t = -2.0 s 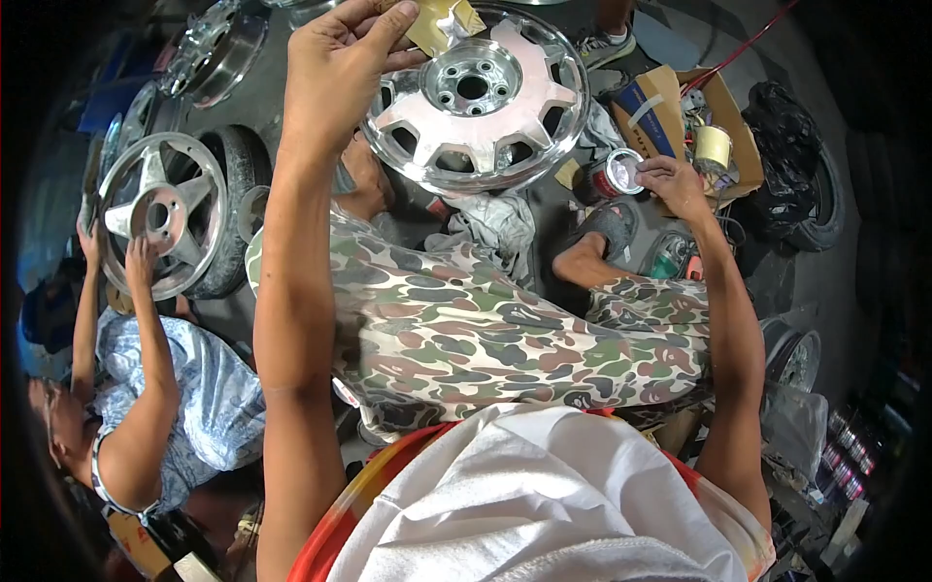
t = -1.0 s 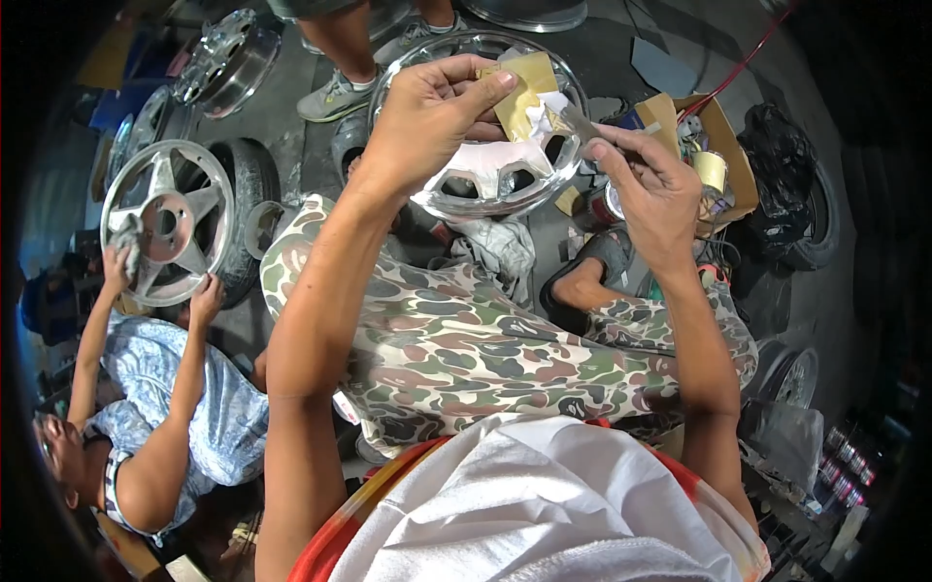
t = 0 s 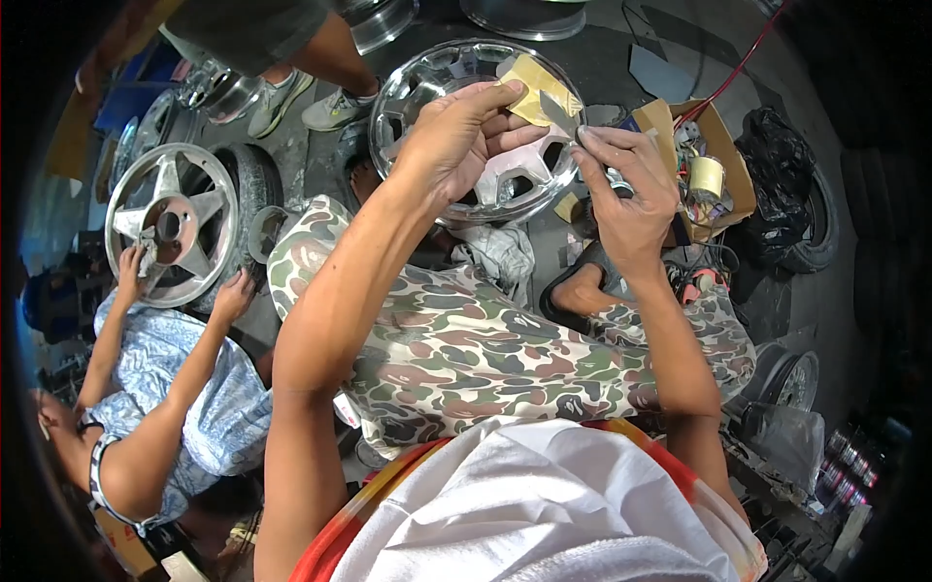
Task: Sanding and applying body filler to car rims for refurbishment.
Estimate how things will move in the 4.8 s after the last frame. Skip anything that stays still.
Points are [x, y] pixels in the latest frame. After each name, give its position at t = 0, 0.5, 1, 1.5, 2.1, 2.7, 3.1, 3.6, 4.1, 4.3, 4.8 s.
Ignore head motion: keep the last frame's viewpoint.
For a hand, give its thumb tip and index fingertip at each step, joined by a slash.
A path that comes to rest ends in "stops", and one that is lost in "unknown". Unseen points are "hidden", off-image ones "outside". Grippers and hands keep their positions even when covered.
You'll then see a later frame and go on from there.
yellow mixing card with filler: [537, 90] [543, 97] [634, 202] [644, 221] [653, 226] [600, 208] [612, 213] [570, 157] [612, 212] [609, 210] [585, 194]
metal putty knife: [561, 118] [631, 126] [645, 139] [658, 136] [671, 151] [623, 133] [636, 141] [627, 95] [677, 153] [672, 155] [649, 135]
yellow-backed sandpaper sheet: hidden hidden hidden hidden hidden hidden hidden hidden [601, 460] [601, 460] [616, 483]
left hand: [517, 78]/[528, 89] [523, 81]/[532, 87] [632, 182]/[633, 178] [639, 199]/[642, 190] [650, 209]/[650, 206] [600, 187]/[600, 178] [614, 192]/[613, 183] [587, 128]/[586, 130] [638, 184]/[633, 181] [635, 184]/[628, 181] [608, 168]/[606, 160]
right hand: [584, 155]/[586, 135] [636, 157]/[637, 145] [665, 158]/[657, 151] [696, 195]/[685, 166] [744, 234]/[735, 221] [648, 297]/[646, 295] [633, 297]/[632, 294] [624, 357]/[623, 351] [630, 436]/[628, 458] [623, 436]/[617, 460] [629, 487]/[632, 491]

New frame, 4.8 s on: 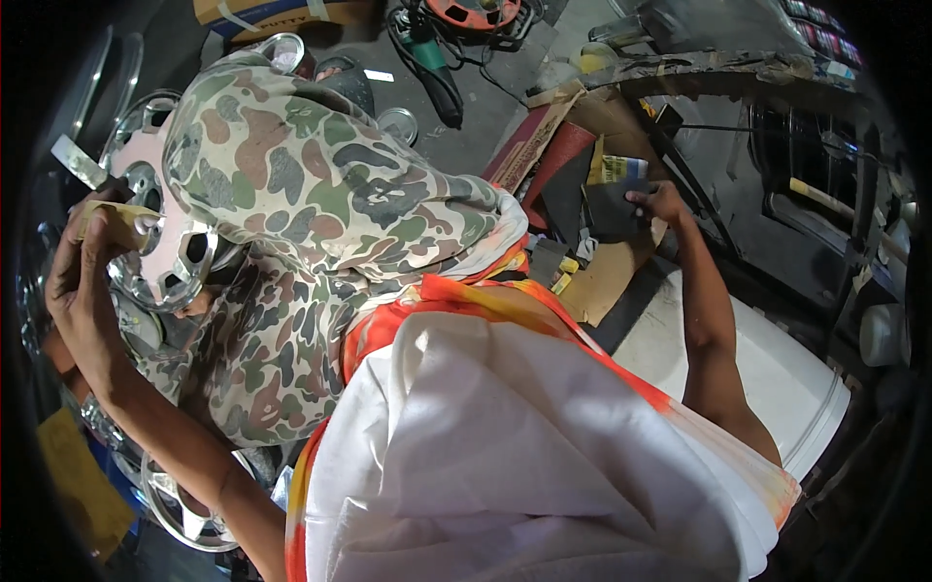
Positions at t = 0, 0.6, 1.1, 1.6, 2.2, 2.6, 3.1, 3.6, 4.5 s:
yellow mixing card with filler: [128, 226] [136, 219] [156, 241] hidden hidden hidden hidden hidden hidden
yellow-backed sandpaper sheet: [612, 208] [558, 55] hidden [127, 499] [171, 529] [207, 543] [238, 549] [235, 543] [225, 500]
left hand: [98, 220]/[107, 197] [109, 231]/[115, 208] [138, 252]/[144, 235] [186, 183]/[171, 161] [143, 271]/[128, 237] [166, 336]/[153, 304] [185, 399]/[172, 369] [185, 418]/[177, 385] [147, 336]/[145, 304]
right hand: [628, 198]/[638, 197] [606, 107]/[606, 83] unknown

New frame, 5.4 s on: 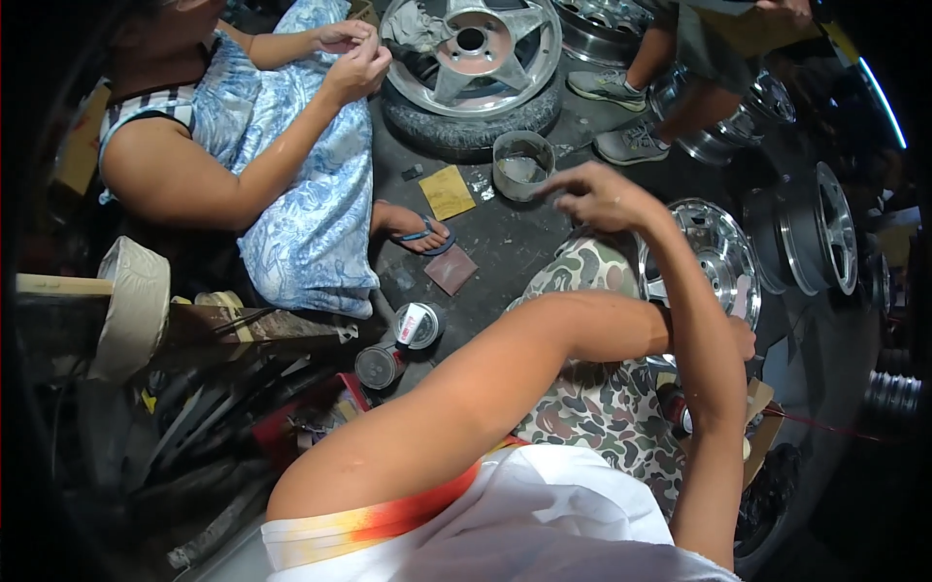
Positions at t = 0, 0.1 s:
right hand: [558, 204]/[536, 192] [546, 220]/[516, 210]

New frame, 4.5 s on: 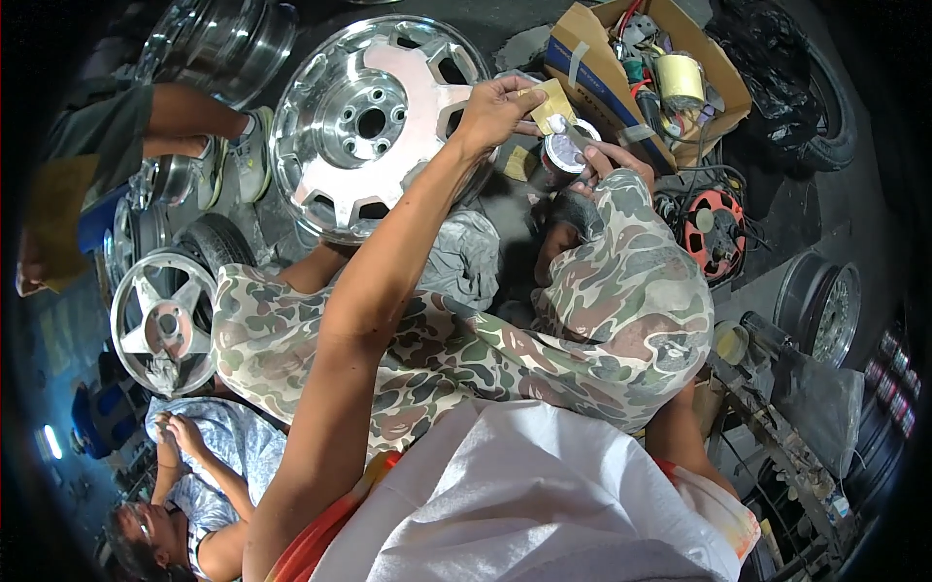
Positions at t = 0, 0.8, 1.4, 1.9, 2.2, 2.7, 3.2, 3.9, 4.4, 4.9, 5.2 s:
yellow mixing card with filler: [550, 106] [524, 109] [408, 131] [544, 94] [576, 86] [557, 91] [568, 101] [561, 102] [540, 103] [491, 91] [411, 126]
metal putty knife: [578, 140] [550, 146] [569, 169] [581, 118] [600, 108] [594, 120] [592, 125] [584, 123] [580, 144] [563, 142] [578, 172]
left hand: [546, 92]/[545, 93] [498, 99]/[500, 103] [391, 127]/[390, 127] [513, 86]/[520, 92] [549, 76]/[558, 82] [538, 76]/[539, 82] [557, 84]/[554, 84] [542, 93]/[540, 94] [524, 99]/[523, 101] [461, 90]/[466, 92] [390, 120]/[386, 120]
right hand: [586, 152]/[581, 146] [564, 173]/[563, 157] [574, 182]/[572, 177] [594, 147]/[600, 125] [602, 154]/[609, 123] [615, 151]/[615, 137] [605, 135]/[602, 129] [596, 138]/[599, 122] [594, 162]/[592, 149] [568, 151]/[562, 147] [592, 171]/[588, 165]

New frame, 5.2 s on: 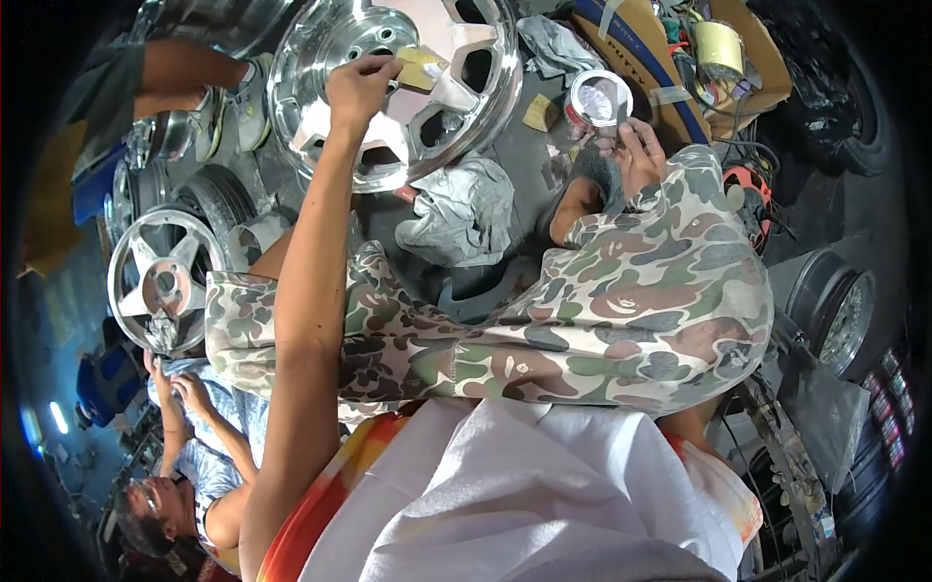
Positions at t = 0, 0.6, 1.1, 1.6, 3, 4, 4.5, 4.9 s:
metal putty knife: [603, 128] [580, 156] [578, 153] [578, 148] [568, 156] [581, 165] [571, 161] [580, 165]
small red hardener tube: [406, 192] [406, 192] [406, 192] hidden [541, 157] [545, 151] [540, 146] [551, 158]
left hand: [398, 62]/[393, 62] [517, 212]/[497, 209] [531, 282]/[536, 272] [398, 213]/[397, 208] [532, 172]/[539, 147] [539, 164]/[545, 138] [535, 162]/[541, 141] [525, 173]/[525, 153]
right hand: [619, 128]/[615, 122] [566, 172]/[578, 164] [563, 169]/[573, 153] [563, 170]/[573, 152] [593, 161]/[577, 146] [597, 173]/[590, 175] [581, 167]/[577, 167] [595, 175]/[592, 176]

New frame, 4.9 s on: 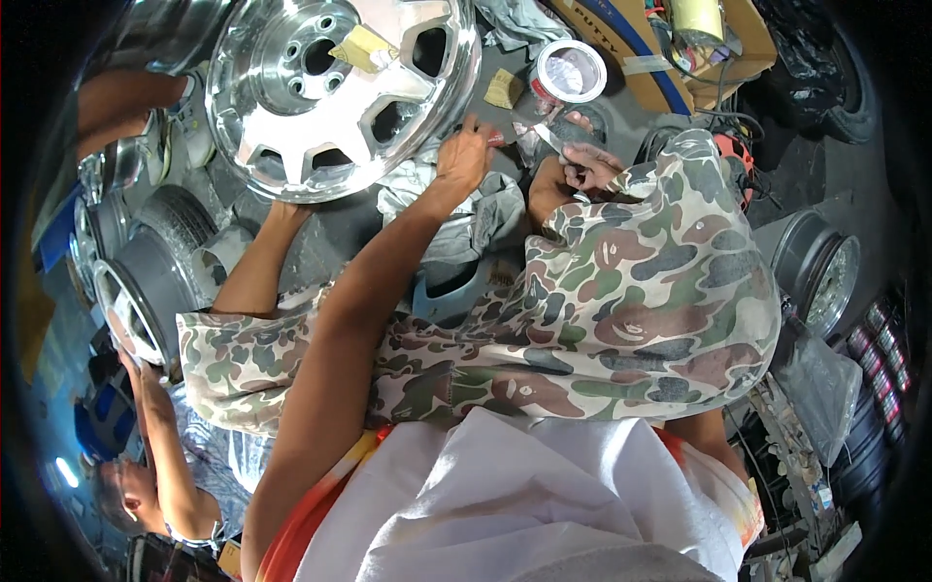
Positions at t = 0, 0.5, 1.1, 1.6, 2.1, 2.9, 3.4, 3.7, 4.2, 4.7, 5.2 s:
yellow mixing card with filler: [364, 49] [356, 53] [283, 23] [236, 77] [262, 85] [265, 71] [277, 74] [280, 74] [279, 66] [282, 62] [273, 52]
metal putty knife: [553, 141] [598, 110] [856, 93] [353, 105] [366, 92] [396, 78] [381, 106] [393, 93] [425, 58] [453, 32] [440, 89]
small red hardener tube: [521, 135] [481, 161] stops
left hand: [494, 153]/[493, 131] [329, 61]/[312, 78] [269, 12]/[275, 11] [213, 49]/[248, 44] [242, 57]/[275, 41] [230, 53]/[265, 34] [242, 56]/[274, 39] [242, 56]/[277, 38] [240, 58]/[276, 25] [236, 57]/[274, 27] [219, 54]/[259, 25]
right hand: [570, 150]/[566, 152] [618, 132]/[607, 135] [882, 150]/[865, 120] [466, 158]/[426, 98] [463, 140]/[434, 94] [474, 137]/[444, 91] [464, 142]/[440, 96] [487, 130]/[455, 86] [502, 129]/[480, 71] [530, 92]/[513, 42] [488, 131]/[471, 89]

